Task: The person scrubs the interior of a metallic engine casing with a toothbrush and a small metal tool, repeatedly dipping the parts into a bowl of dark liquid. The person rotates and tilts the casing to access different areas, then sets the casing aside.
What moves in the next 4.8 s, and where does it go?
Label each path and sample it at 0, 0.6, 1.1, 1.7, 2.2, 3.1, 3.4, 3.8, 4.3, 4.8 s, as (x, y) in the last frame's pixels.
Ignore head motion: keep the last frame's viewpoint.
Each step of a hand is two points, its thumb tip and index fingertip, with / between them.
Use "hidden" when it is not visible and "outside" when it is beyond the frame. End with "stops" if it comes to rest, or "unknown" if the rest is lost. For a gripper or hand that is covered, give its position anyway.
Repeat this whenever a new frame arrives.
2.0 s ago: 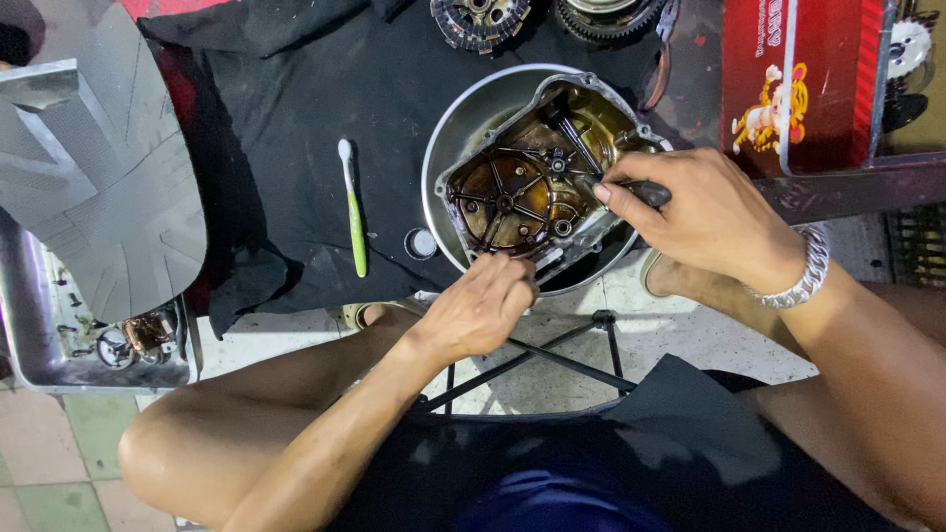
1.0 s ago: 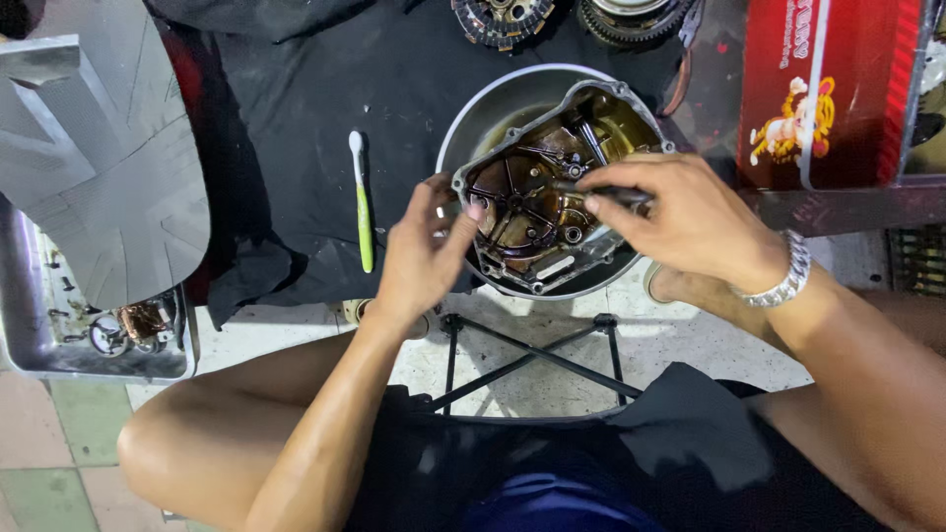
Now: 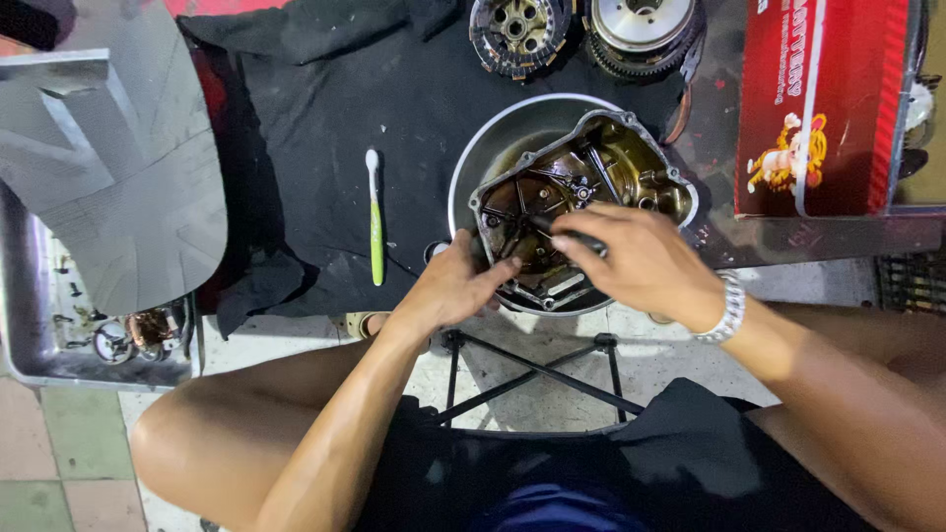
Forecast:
metal engine casing: (579, 204) (552, 165) (572, 128) (586, 154) (591, 158) (590, 162) (589, 166) (585, 178) (574, 181) (569, 180)
black-handled paintbrush: (565, 236) (873, 78) (734, 114) (770, 103) (784, 104) (776, 105) (773, 107) (766, 116) (753, 118) (754, 114)
left hand: (515, 262)/(479, 246) (465, 225)/(425, 159) (495, 218)/(437, 120) (497, 226)/(443, 123) (503, 236)/(445, 133) (505, 236)/(456, 144) (500, 234)/(453, 146) (501, 241)/(447, 156) (497, 243)/(434, 160) (497, 245)/(425, 155)
right hand: (554, 247)/(553, 225) (923, 69)/(894, 61) (725, 107)/(705, 91) (763, 97)/(749, 78) (773, 96)/(757, 83) (772, 95)/(762, 82) (770, 102)/(756, 92) (763, 108)/(751, 96) (751, 116)/(734, 102) (753, 109)/(733, 101)

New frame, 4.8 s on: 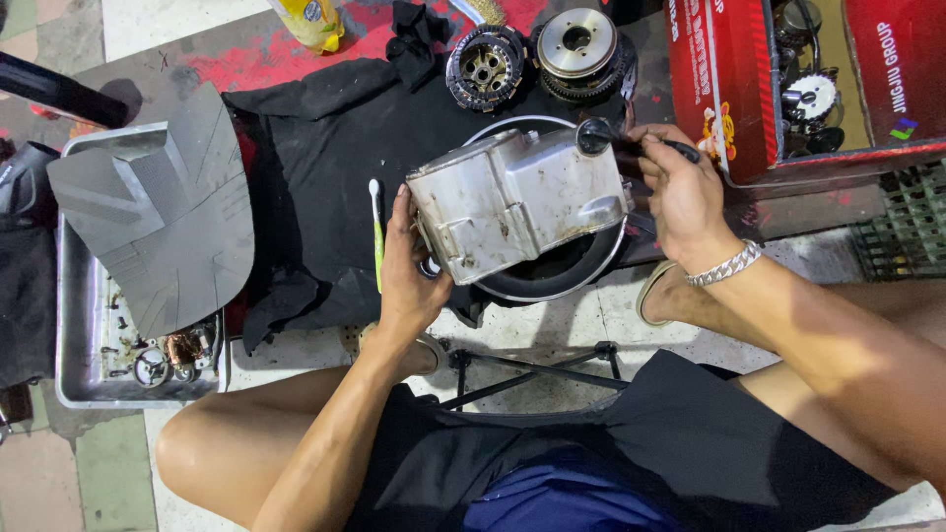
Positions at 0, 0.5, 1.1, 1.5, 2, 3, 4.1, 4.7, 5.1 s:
metal engine casing: (514, 201) (503, 192) (508, 198) (503, 192) (503, 196) (325, 120) stops
black-handled paintbrush: (650, 143) (621, 115) (621, 113) (613, 111) (603, 111) (552, 161) (553, 173) (571, 177) (573, 170)
round metal bowl: (537, 216) (537, 216) (537, 216) (537, 216) (537, 216) (537, 216) (539, 203) (542, 197) (536, 179)
left hand: (465, 258)/(400, 187) (444, 263)/(413, 220) (441, 262)/(447, 253) (434, 252)/(450, 252) (433, 258)/(449, 263) (319, 172)/(339, 184) (450, 229)/(443, 227) (462, 245)/(466, 248) (454, 236)/(462, 238)
right hand: (649, 140)/(633, 135) (632, 101)/(608, 110) (638, 95)/(608, 105) (638, 95)/(603, 100) (636, 94)/(598, 98) (578, 129)/(546, 149) (561, 163)/(551, 163) (577, 177)/(572, 168) (579, 169)/(567, 159)

